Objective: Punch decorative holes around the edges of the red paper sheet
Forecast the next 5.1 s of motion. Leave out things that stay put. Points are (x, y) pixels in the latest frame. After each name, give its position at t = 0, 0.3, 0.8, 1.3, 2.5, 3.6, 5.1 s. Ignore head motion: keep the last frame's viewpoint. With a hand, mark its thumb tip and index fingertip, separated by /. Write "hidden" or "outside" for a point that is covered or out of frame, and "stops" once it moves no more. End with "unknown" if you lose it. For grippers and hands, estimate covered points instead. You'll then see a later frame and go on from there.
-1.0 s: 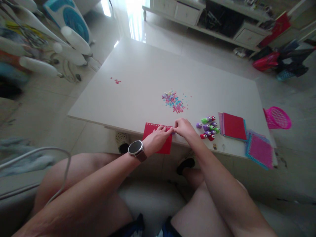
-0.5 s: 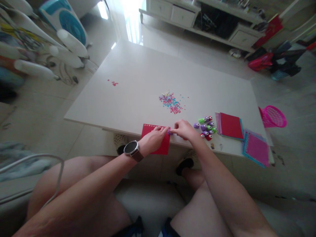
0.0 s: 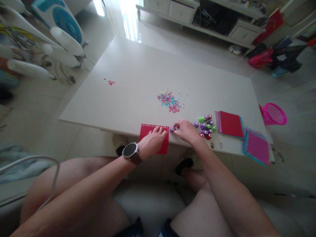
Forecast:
green craft punch: hidden hidden hidden hidden (189, 132) (189, 129) (171, 133)
left hand: (160, 142)/(166, 137) (159, 141)/(165, 134) (160, 142)/(164, 136) (159, 142)/(164, 137) (159, 144)/(164, 136) (155, 134)/(159, 129) (156, 134)/(161, 130)
right hand: (174, 130)/(173, 129) (181, 128)/(180, 127) (178, 129)/(172, 128) (178, 129)/(171, 127) (196, 126)/(189, 122) (192, 129)/(188, 127) (172, 135)/(172, 134)

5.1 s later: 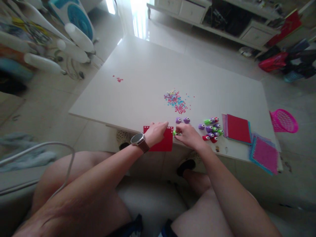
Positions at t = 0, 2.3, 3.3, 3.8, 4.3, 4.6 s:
green craft punch: (176, 133) (172, 133) hidden (178, 131) (181, 129) (186, 130)
left hand: (161, 133)/(166, 130) (167, 137)/(166, 134) (173, 132)/(165, 133) (167, 131)/(164, 133) (166, 142)/(165, 141) (166, 142)/(165, 137)
right hand: (177, 135)/(177, 135) (172, 133)/(171, 134) (171, 133)/(174, 133) (177, 130)/(180, 131) (183, 130)/(180, 129) (190, 131)/(184, 129)

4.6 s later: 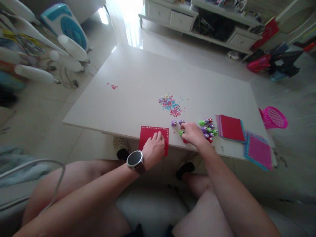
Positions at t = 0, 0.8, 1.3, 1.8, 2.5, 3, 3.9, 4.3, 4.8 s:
red craft punch: (185, 141) (185, 141) (185, 141) (185, 141) (185, 141) (185, 141) (184, 141) (177, 138) (177, 139)
left hand: (162, 146)/(162, 140) (164, 146)/(163, 138) (163, 146)/(163, 138) (163, 146)/(164, 137) (162, 144)/(165, 134) (162, 144)/(165, 134) (163, 143)/(165, 136) (158, 133)/(162, 128) (157, 134)/(159, 134)
right hand: (186, 133)/(180, 131) (177, 131)/(170, 125) (176, 131)/(170, 127) (179, 124)/(176, 118) (185, 125)/(180, 124) (183, 127)/(178, 125) (187, 142)/(184, 142) (179, 139)/(176, 139) (178, 138)/(178, 139)

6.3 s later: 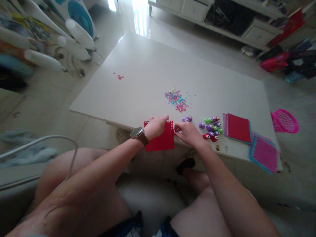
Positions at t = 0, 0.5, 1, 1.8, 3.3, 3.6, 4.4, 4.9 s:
red craft punch: (176, 130) (175, 132) (174, 132) (174, 132) (180, 130) (185, 130) (186, 130) (189, 133)
left hand: (161, 127)/(167, 122) (166, 129)/(165, 128) (167, 131)/(166, 128) (164, 132)/(165, 128) (166, 128)/(165, 126) (166, 135)/(168, 132) (166, 139)/(167, 136) (166, 139)/(166, 135)
right hand: (175, 132)/(173, 132) (175, 131)/(175, 132) (174, 131)/(174, 132) (174, 132)/(174, 133) (181, 130)/(180, 128) (186, 129)/(184, 129) (187, 129)/(187, 130) (191, 132)/(187, 130)

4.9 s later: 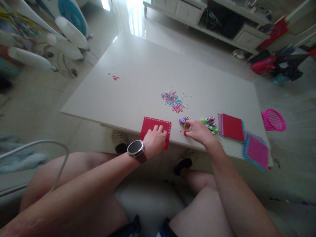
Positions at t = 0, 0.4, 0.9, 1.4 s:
right hand: (188, 132)/(184, 130) (185, 133)/(179, 132) (181, 128)/(174, 115) (181, 132)/(176, 128)

